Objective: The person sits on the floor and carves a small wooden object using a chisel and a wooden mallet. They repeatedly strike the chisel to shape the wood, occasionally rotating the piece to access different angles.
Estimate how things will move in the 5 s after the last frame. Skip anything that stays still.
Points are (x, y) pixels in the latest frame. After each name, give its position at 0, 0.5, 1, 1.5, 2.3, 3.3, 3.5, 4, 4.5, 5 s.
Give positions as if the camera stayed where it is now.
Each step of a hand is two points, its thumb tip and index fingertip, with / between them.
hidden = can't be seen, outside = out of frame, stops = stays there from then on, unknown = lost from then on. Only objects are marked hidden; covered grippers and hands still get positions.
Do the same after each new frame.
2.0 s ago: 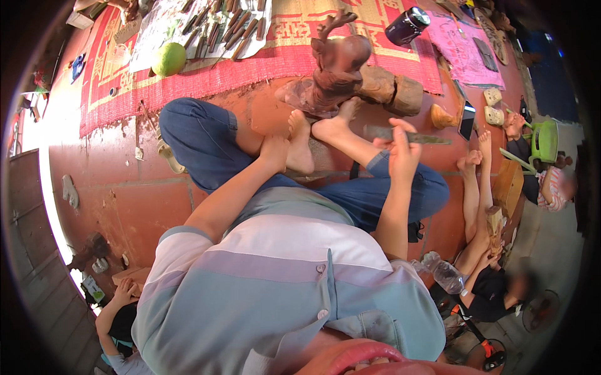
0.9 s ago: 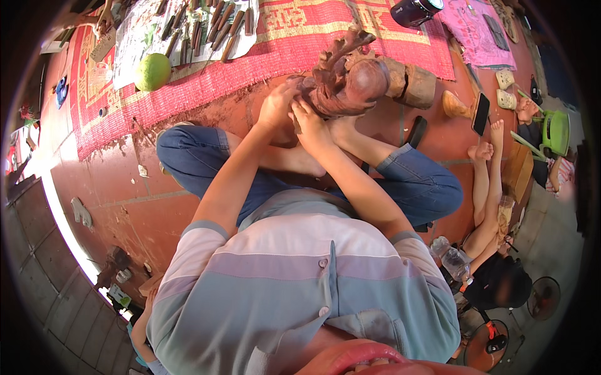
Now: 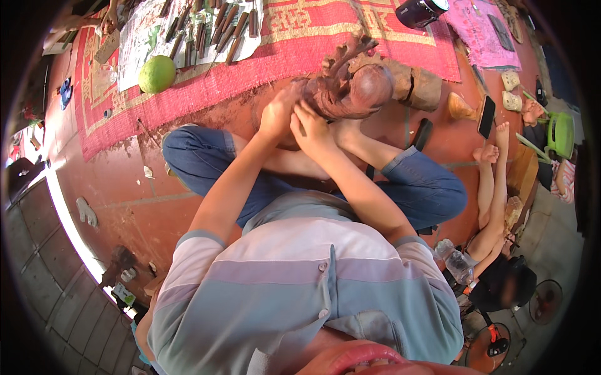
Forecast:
flat metal carving blade: (304, 107) (312, 117) (306, 105) (314, 117) (311, 117) (298, 115) (295, 114) (290, 99) (299, 109) (320, 136)
left hand: (296, 108)/(299, 96) (299, 116)/(303, 106) (297, 109)/(301, 95) (299, 116)/(304, 107) (297, 121)/(300, 111) (286, 107)/(292, 102) (288, 109)/(294, 107) (286, 98)/(292, 90) (288, 111)/(296, 104) (283, 145)/(274, 145)
right hand: (296, 119)/(297, 106) (295, 128)/(299, 123) (298, 122)/(299, 112) (296, 128)/(299, 118) (294, 135)/(299, 120) (284, 124)/(289, 113) (287, 129)/(291, 121) (287, 113)/(292, 102) (289, 125)/(292, 112) (318, 144)/(315, 132)

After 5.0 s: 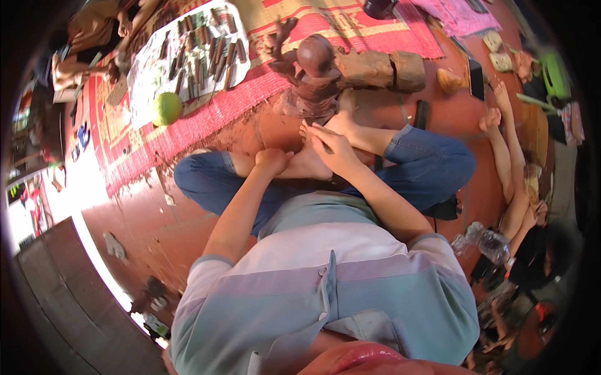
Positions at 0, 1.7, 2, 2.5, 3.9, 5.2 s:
dark carved wooden statue: (311, 80) (300, 88) (297, 84) stops
flat metal carving blade: (315, 133) (333, 149) (326, 144) (310, 142) hidden hidden
left hand: (289, 154)/(281, 157) (321, 91)/(290, 66) (294, 149)/(288, 133) (298, 135)/(300, 124) (293, 132)/(293, 124) (214, 102)/(210, 93)
right hand: (315, 141)/(310, 131) (321, 146)/(315, 141) (321, 144)/(315, 135) (303, 142)/(300, 133) (291, 137)/(287, 131) (282, 127)/(281, 116)

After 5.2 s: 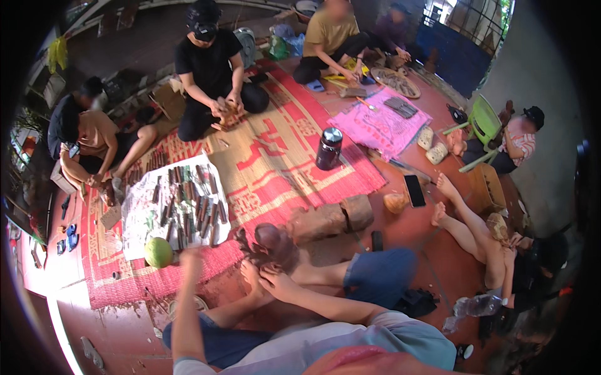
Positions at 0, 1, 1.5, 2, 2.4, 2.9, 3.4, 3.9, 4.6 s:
left hand: (203, 256)/(199, 247) (262, 264)/(262, 261) (268, 272)/(268, 269) (267, 270)/(266, 266) (266, 272)/(267, 269) (267, 269)/(268, 263) (266, 271)/(269, 267) stops

